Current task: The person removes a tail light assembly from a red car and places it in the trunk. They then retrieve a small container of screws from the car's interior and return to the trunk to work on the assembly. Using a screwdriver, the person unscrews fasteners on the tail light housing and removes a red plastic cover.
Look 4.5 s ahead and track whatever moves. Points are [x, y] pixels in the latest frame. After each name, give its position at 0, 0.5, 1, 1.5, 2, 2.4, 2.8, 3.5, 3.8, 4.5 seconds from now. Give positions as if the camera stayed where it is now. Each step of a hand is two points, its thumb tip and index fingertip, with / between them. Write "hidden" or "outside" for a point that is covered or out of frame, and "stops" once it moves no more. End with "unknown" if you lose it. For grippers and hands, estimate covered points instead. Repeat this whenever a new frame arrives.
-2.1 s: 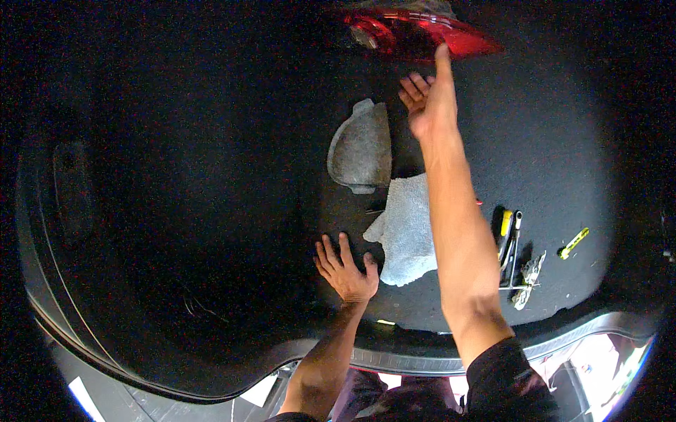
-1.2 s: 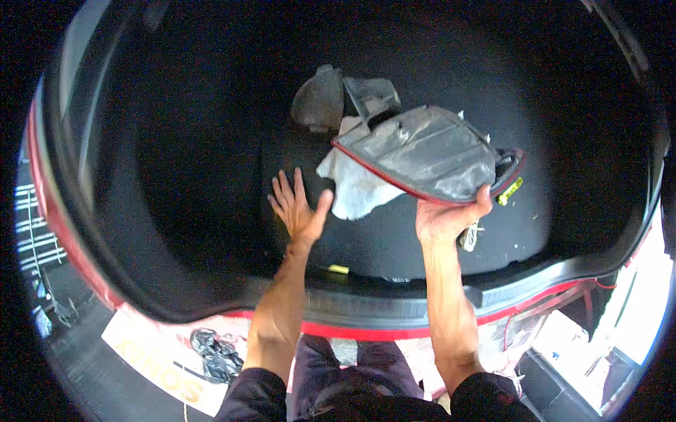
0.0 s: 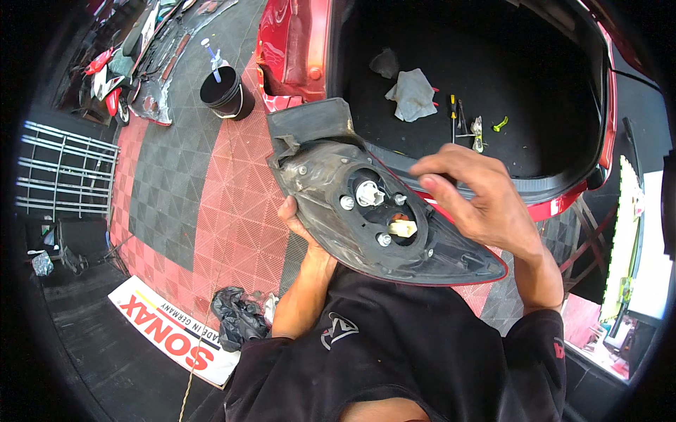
red tail light assembly with grey housing: [370, 211] [363, 210] [351, 214] [353, 214] [364, 197] [371, 199] [374, 205] [378, 198] [393, 165] [403, 130]
light grey cloth: [412, 95] [412, 95] [412, 95] [412, 95] [412, 95] [412, 95] [410, 97] [435, 76] stops
T-handle socket wrench: [464, 126] [464, 126] [464, 126] [464, 126] [464, 126] [464, 126] [464, 126] [464, 126] [464, 126] [481, 136]
crumpled white and yellow tape wad: [477, 134] [477, 134] [477, 134] [477, 134] [477, 134] [477, 134] [477, 134] [477, 134] [475, 141] [482, 153]
left hand: [287, 197]/[326, 157] [277, 214]/[311, 168] [285, 212]/[316, 173] [299, 202]/[318, 180] [316, 176]/[333, 166] [316, 177]/[333, 168] [313, 199]/[324, 188] [316, 187]/[327, 180] [342, 144]/[350, 145] [370, 116]/[378, 116]
right hand: [426, 179]/[423, 171] [398, 202]/[414, 197] [404, 206]/[409, 201] [405, 194]/[406, 195] [426, 177]/[418, 173] [437, 138]/[434, 141] [419, 103]/[440, 99] [470, 78]/[479, 78] [471, 142]/[477, 146] [486, 138]/[492, 137]

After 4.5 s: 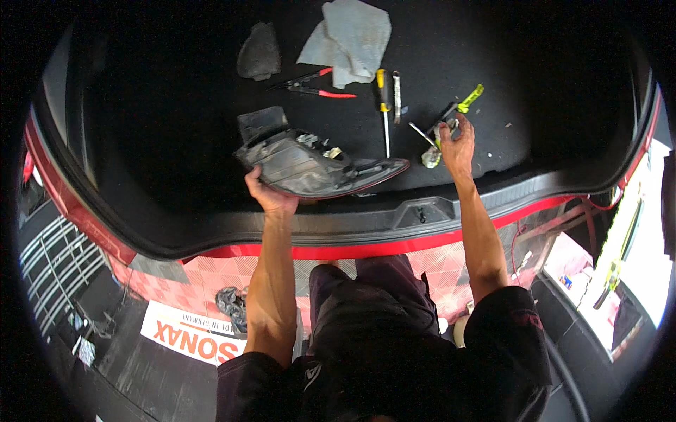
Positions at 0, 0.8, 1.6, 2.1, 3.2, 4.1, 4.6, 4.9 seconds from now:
red tail light assembly with grey housing: [306, 164] [299, 167] [291, 177] [305, 142] [312, 160] stops
left hand: [254, 167]/[271, 148] [280, 169]/[293, 156] [288, 185]/[294, 175] [293, 155]/[300, 151] [293, 209]/[297, 200] [258, 331]/[261, 329] [232, 313]/[236, 312] [212, 303]/[214, 306]
right hand: [443, 125]/[455, 118] [332, 128]/[337, 125] [334, 200]/[350, 142] [330, 174]/[344, 123] [454, 147]/[480, 153] [332, 287]/[341, 278] [271, 258]/[284, 243] [212, 241]/[218, 228]

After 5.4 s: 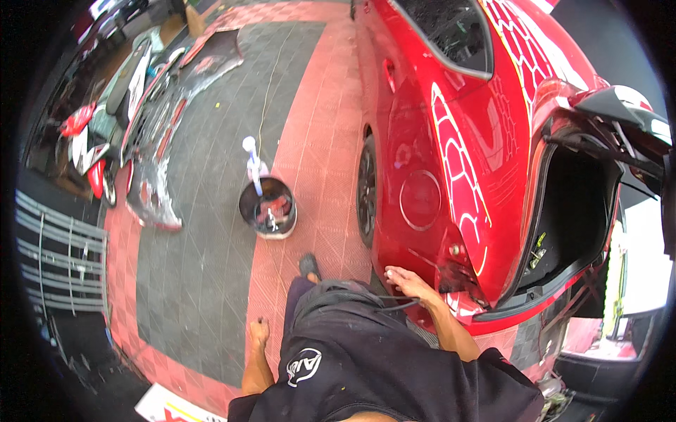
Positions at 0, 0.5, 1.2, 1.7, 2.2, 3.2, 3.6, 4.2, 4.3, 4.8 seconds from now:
red rear car door: [399, 79] [399, 79] [416, 86] [328, 38] [270, 44] stops
small screw container with yellow tape: hidden hidden hidden [436, 87] [436, 87] [429, 82] [415, 42] [393, 43] [393, 42] [397, 23]
left hand: [264, 319]/[261, 319] [362, 118]/[362, 109] [380, 94]/[384, 94] [263, 66]/[268, 70] [227, 84]/[229, 89] [422, 100]/[418, 97] [400, 71]/[401, 68] [376, 69]/[381, 77] [375, 69]/[380, 77] [374, 52]/[387, 59]
right hand: [388, 274]/[386, 271] [398, 190]/[397, 184] [461, 104]/[479, 107] [303, 31]/[318, 28] [422, 68]/[438, 61] [441, 94]/[462, 93] [410, 72]/[426, 75] [392, 80]/[390, 80] [393, 78]/[391, 78] [392, 63]/[403, 69]

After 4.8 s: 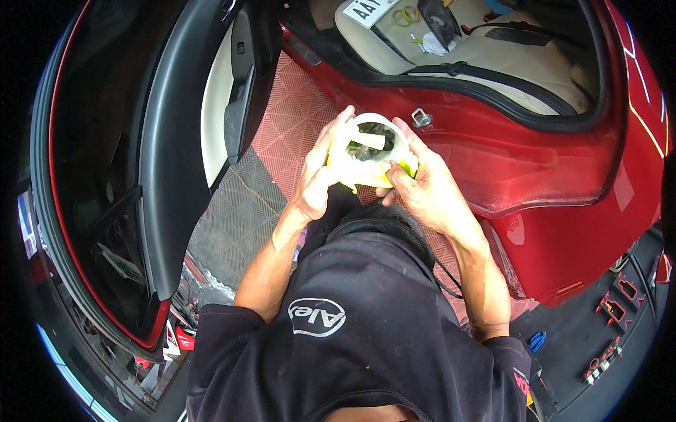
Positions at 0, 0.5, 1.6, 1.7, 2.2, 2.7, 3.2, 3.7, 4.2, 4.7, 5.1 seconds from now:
small screw container with yellow tape: [371, 148] [391, 147] [402, 151] [396, 135] [415, 149] [388, 152] [401, 153] [371, 79] [405, 45] [426, 57] [426, 57]
flat grey metal scraper: hidden [384, 137] [458, 175] [470, 184] [485, 192] [474, 186] [403, 161] [372, 92] hidden hidden hidden
left hand: [339, 164]/[354, 121] [355, 162]/[371, 115] [359, 156]/[358, 112] [360, 148]/[368, 123] [382, 153]/[373, 114] [352, 160]/[357, 141] [371, 163]/[367, 126] [351, 90]/[359, 92] [395, 53]/[393, 49] [413, 73]/[411, 76] [349, 101]/[351, 104]
right hand: [388, 163]/[397, 124] [401, 163]/[414, 123] [474, 187]/[476, 177] [487, 197]/[487, 187] [500, 207]/[502, 197] [487, 201]/[491, 190] [409, 186]/[419, 160] [450, 167]/[467, 144] [468, 241]/[471, 241] [455, 257]/[458, 258] [445, 298]/[441, 303]

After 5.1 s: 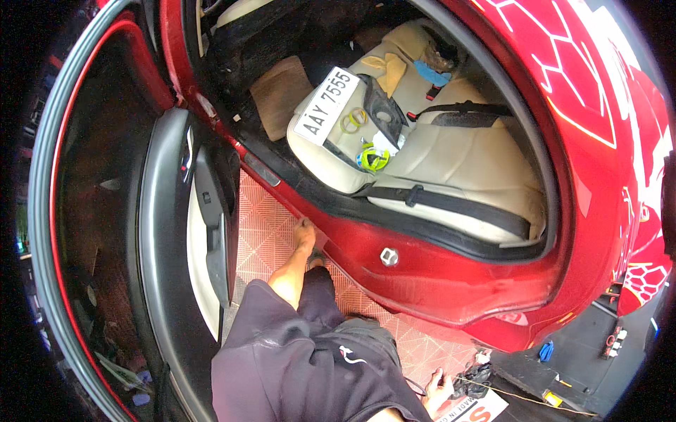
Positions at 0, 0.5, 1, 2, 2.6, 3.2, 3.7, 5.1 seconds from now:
left hand: [308, 220]/[309, 220] [318, 300]/[313, 301] [428, 344]/[422, 337] [487, 344]/[481, 341] [516, 333]/[511, 329] [543, 284]/[537, 280] [529, 251]/[523, 250] [520, 243]/[518, 244]
right hand: [440, 371]/[438, 374] [387, 405]/[386, 402] [360, 415]/[359, 413] [451, 406]/[446, 406] [532, 342]/[529, 340] [548, 279]/[546, 276] [522, 236]/[521, 232] [525, 238]/[523, 234]

